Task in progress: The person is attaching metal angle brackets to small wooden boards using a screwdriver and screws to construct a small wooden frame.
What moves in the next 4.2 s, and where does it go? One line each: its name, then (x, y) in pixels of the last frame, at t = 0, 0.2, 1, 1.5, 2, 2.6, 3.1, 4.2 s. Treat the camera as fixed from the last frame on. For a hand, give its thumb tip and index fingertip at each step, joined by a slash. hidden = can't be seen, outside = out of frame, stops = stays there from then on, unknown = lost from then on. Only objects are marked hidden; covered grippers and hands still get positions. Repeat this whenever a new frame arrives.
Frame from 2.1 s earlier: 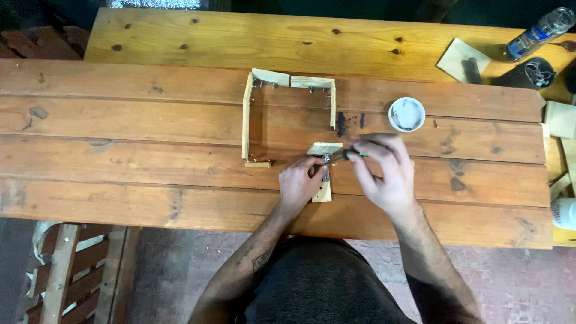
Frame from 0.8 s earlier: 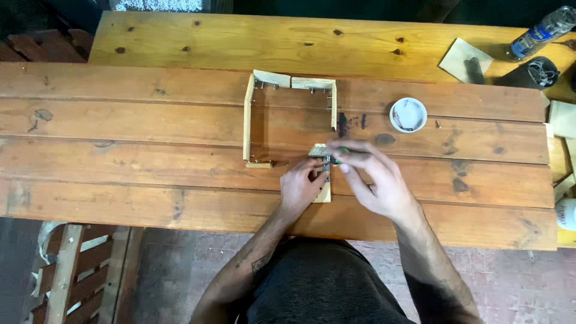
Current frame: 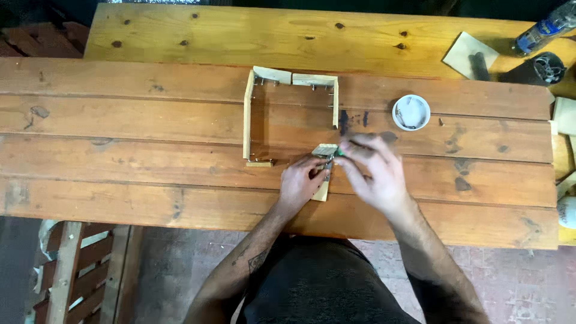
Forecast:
screwdriver with black and green handle: (337, 153) (332, 151) (338, 159) (347, 143) (341, 153) (352, 157) (408, 175) (395, 170)
left hand: (325, 171)/(326, 163) (326, 170)/(321, 168) (328, 172)/(327, 161) (328, 171)/(326, 163) (329, 170)/(319, 174) (328, 173)/(324, 163) stops
right hand: (340, 157)/(341, 146) (321, 160)/(321, 151) (333, 165)/(329, 149) (334, 148)/(339, 127) (339, 159)/(329, 146) (356, 163)/(354, 145) (410, 185)/(421, 181) (406, 114)/(403, 112)

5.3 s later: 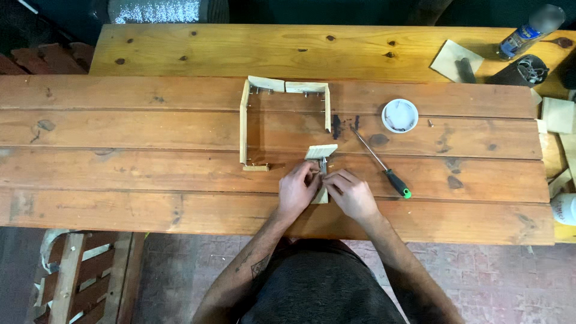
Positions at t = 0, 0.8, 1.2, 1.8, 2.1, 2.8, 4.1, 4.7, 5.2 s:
screwdriver with black and green handle: (386, 170) (385, 173) (389, 164) (365, 169) (361, 170) (344, 177) (331, 176) (331, 170) (333, 176)
left hand: (319, 176)/(318, 170) (326, 181)/(323, 178) stops
right hand: (326, 183)/(325, 186) (384, 188)/(393, 178) (394, 169)/(422, 140) (368, 174)/(384, 152) (365, 173)/(381, 153) (342, 178)/(353, 173) (331, 184)/(330, 173) (339, 178)/(331, 167) (333, 179)/(338, 173)

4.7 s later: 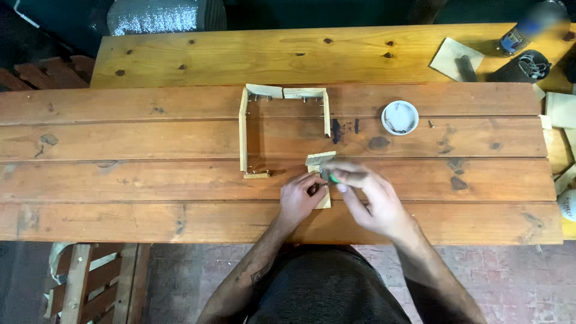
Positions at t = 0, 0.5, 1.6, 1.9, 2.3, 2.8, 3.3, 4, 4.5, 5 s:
screwdriver with black and green handle: (331, 177) (336, 180) (340, 169) (325, 182) (330, 172) (331, 169) (339, 167) (338, 171) (337, 171) (339, 183)
right hand: (339, 185)/(331, 175) (334, 186)/(338, 180) (341, 183)/(335, 168) (321, 192)/(318, 178) (338, 180)/(328, 160) (338, 181)/(335, 170) (339, 171)/(348, 164) (343, 177)/(344, 158) (346, 183)/(343, 170) (337, 192)/(338, 174)

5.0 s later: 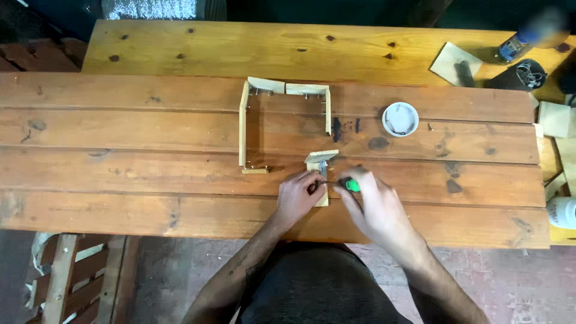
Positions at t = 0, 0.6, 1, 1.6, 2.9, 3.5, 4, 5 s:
screwdriver with black and green handle: (346, 184) (417, 170) (403, 183) (386, 194) stops
wooden corner piece with metal bracket: (320, 176) (321, 178) (321, 178) (324, 178) (343, 216) (339, 180) (334, 174) (333, 166)
left hand: (325, 184)/(323, 182) (323, 188)/(323, 188) (325, 188)/(325, 185) (327, 190)/(325, 187) (330, 213)/(329, 213) (316, 189)/(324, 186) (314, 183)/(321, 179) (314, 187)/(335, 167)
right hand: (338, 192)/(341, 174) (418, 180)/(428, 178) (402, 190)/(413, 181) (324, 180)/(326, 167) (331, 202)/(324, 193) (360, 178)/(358, 157) (334, 174)/(338, 156) (330, 123)/(326, 113)

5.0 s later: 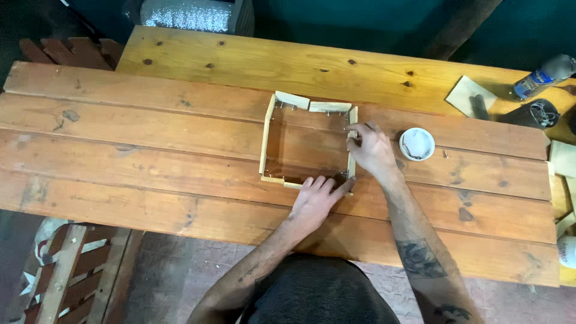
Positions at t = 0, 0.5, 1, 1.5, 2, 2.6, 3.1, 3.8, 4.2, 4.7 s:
screwdriver with black and green handle: (404, 213) (404, 213) (404, 213) (398, 209) (444, 215) (449, 218) stops
wooden corner piece with metal bracket: (278, 100) (278, 100) (278, 100) (278, 100) (278, 100) (278, 100) (278, 100) (280, 98) (270, 75) (361, 189)
left hand: (329, 200)/(352, 182) (332, 195)/(347, 185) (314, 192)/(321, 176) (329, 220)/(340, 217) (336, 214)/(341, 211) (321, 200)/(329, 196) (267, 92)/(270, 83) (281, 102)/(281, 102) (274, 72)/(278, 61) (372, 193)/(367, 174)
right hand: (349, 140)/(346, 130) (354, 153)/(356, 137) (343, 200)/(346, 172) (387, 221)/(394, 208) (430, 228)/(440, 223) (407, 213)/(416, 212) (368, 199)/(370, 194) (374, 196)/(375, 191) (373, 197)/(374, 195) (396, 207)/(403, 200)

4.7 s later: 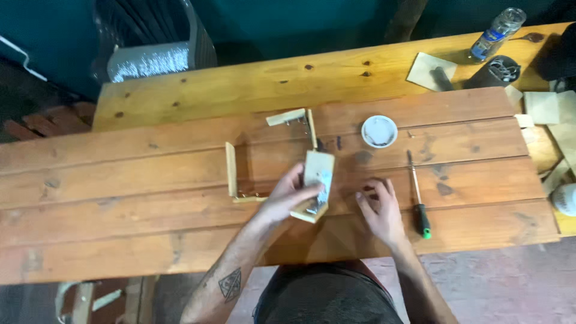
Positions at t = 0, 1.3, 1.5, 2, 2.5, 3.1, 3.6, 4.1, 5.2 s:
screwdriver with black and green handle: (419, 202) (419, 202) (419, 202) (412, 197) (442, 173) (399, 181) (395, 173) (393, 172) (396, 179)
wooden corner piece with metal bracket: (315, 187) (355, 190) (356, 184) (358, 183) (358, 183) (356, 185) stops
left hand: (324, 188)/(319, 170) (350, 200)/(342, 180) (352, 193)/(346, 173) (355, 192)/(347, 175) (355, 195)/(347, 178) stops
right hand: (358, 195)/(363, 187) (367, 202)/(366, 176) (366, 196)/(367, 170) (393, 221)/(412, 204) (438, 177)/(457, 154) (393, 181)/(410, 165) (393, 168)/(407, 163) (400, 174)/(386, 161) (399, 179)/(403, 161)

